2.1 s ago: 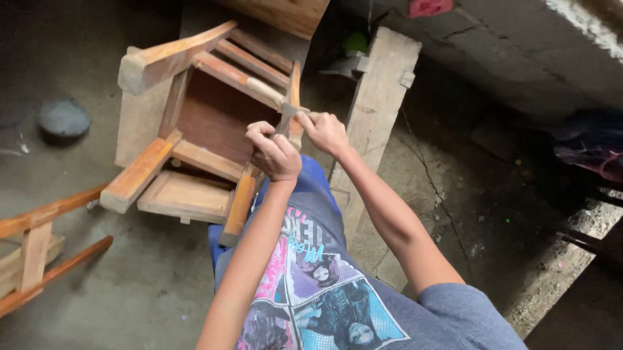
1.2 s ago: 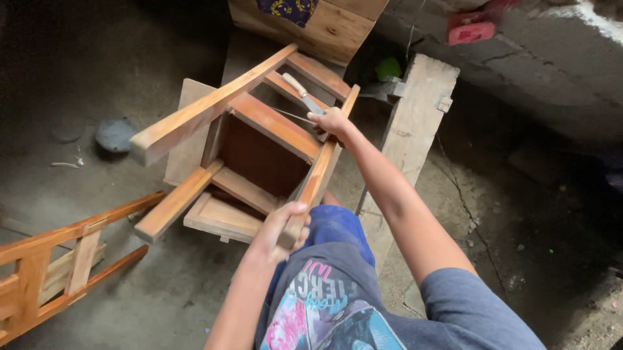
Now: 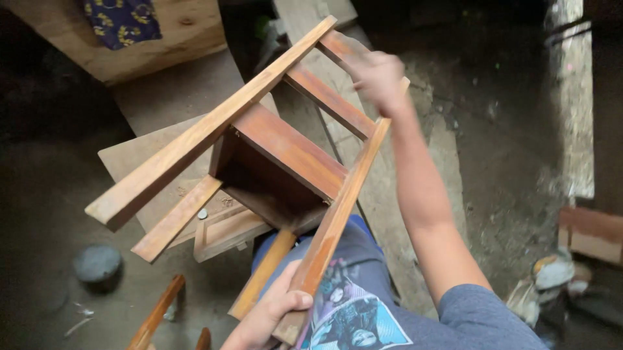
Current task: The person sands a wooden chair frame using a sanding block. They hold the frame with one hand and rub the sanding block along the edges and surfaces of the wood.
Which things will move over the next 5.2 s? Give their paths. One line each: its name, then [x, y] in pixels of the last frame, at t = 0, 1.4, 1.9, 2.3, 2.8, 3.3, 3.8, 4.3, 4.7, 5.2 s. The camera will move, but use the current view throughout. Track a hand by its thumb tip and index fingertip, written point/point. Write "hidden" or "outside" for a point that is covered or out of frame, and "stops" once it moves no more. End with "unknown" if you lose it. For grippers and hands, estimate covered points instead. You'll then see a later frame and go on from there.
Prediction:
wooden chair frame: [284, 160] [413, 186] [411, 180] [411, 187] [428, 183] [433, 168] [440, 160] [417, 151] [432, 145] [422, 130]
knife with pale wooden handle: [362, 56] [429, 277] [448, 271] [450, 263] [487, 172] [488, 176] [491, 179] [475, 100] [379, 87] [349, 59]
left hand: [310, 297]/[321, 262] [368, 170]/[353, 167] [357, 151]/[336, 155] [338, 141]/[331, 150] [341, 132]/[336, 139] [360, 98]/[356, 101] [381, 74]/[383, 86] [381, 141]/[365, 135] [395, 134]/[379, 134] [389, 124]/[368, 115]
right hand: [337, 58]/[345, 64] [426, 257]/[409, 261] [437, 257]/[431, 266] [437, 260]/[437, 272] [484, 179]/[488, 192] [477, 184]/[480, 197] [481, 184]/[483, 197] [471, 111]/[473, 122] [387, 90]/[400, 87] [353, 60]/[370, 60]

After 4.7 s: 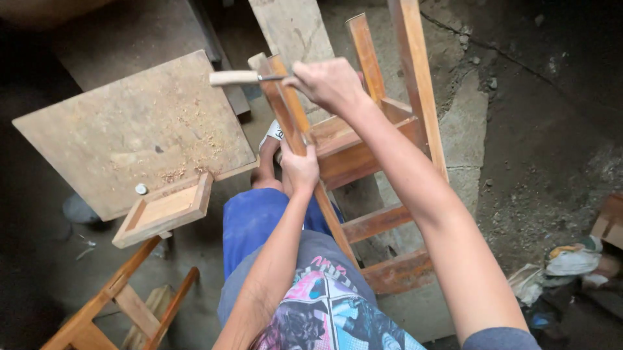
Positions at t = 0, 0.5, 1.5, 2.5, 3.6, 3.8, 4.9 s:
wooden chair frame: [362, 157] [351, 136] [347, 121] [346, 118] [350, 126] [350, 130] [348, 131]
knife with pale wooden handle: [273, 78] [242, 26] [250, 51] [268, 64] [259, 68] [272, 91] [260, 73]
left hand: [310, 140]/[294, 135] [301, 126]/[281, 108] [300, 112]/[282, 98] [298, 120]/[289, 112] [299, 119]/[285, 107] stops
right hand: [284, 83]/[308, 78] [248, 28]/[279, 25] [256, 49]/[280, 43] [279, 56]/[295, 59] [273, 65]/[286, 62] [286, 81]/[298, 81] [271, 74]/[295, 72]

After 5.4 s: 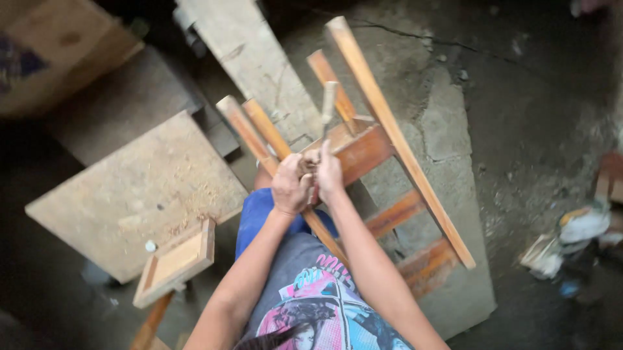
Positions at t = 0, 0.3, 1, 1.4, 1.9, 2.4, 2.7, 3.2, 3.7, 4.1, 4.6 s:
knife with pale wooden handle: [325, 128] [331, 128] [284, 116] [220, 110] [232, 104] [261, 137] [248, 100] [236, 96] [230, 105] [252, 140] [243, 113]
left hand: [309, 172]/[301, 156] [316, 164]/[316, 157] [278, 148]/[268, 140] [218, 132]/[227, 133] [228, 116]/[221, 136] [256, 144]/[245, 161] [241, 111]/[232, 124] [232, 108]/[225, 121] [225, 118]/[220, 129] [245, 148]/[237, 158] [238, 125]/[233, 136]
right hand: [326, 142]/[313, 163] [319, 139]/[304, 139] [314, 150]/[324, 157] [317, 150]/[326, 157] stops

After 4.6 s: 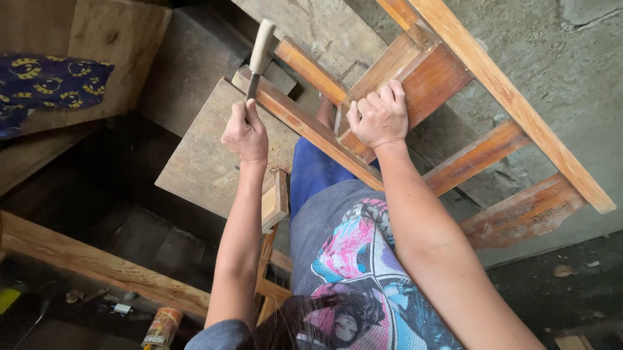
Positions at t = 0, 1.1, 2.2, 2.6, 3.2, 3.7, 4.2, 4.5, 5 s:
knife with pale wooden handle: [253, 85] [258, 79] [249, 74] [269, 94] [272, 100] [305, 122] [291, 114] [249, 77] [252, 84]
left hand: [251, 102]/[251, 114] [258, 96]/[255, 107] [249, 92]/[249, 107] [252, 116]/[262, 127] [259, 117]/[265, 129] [291, 135]/[287, 143] [285, 128]/[282, 137] [246, 94]/[246, 108] [249, 102]/[251, 112]

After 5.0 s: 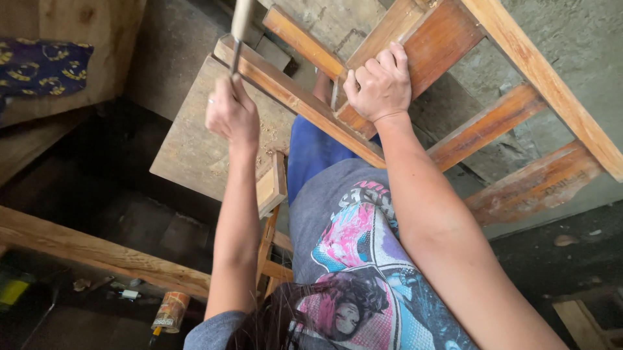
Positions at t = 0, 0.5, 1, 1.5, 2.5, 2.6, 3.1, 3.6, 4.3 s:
knife with pale wooden handle: [236, 56] [280, 94] [286, 90] [263, 70] [230, 54] [231, 48] [245, 67] [285, 91] [258, 70]
left hand: [233, 76]/[238, 89] [272, 110]/[266, 122] [280, 106]/[274, 120] [256, 87]/[260, 101] [232, 75]/[235, 88] [231, 68]/[230, 82] [243, 84]/[249, 98] [279, 107]/[275, 122] [254, 90]/[254, 109]

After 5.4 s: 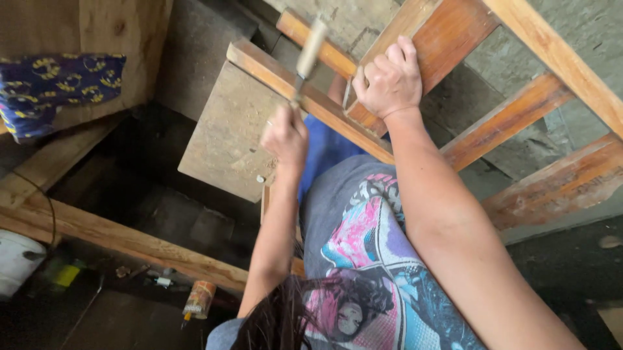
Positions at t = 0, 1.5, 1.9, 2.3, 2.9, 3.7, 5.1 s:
knife with pale wooden handle: [298, 89] [245, 49] [295, 80] [249, 58] [250, 56] [274, 93] [246, 57]
left hand: [293, 105]/[291, 121] [248, 65]/[246, 85] [291, 99]/[287, 111] [247, 79]/[252, 95] [246, 74]/[254, 90] [273, 108]/[273, 124] [244, 77]/[254, 87]

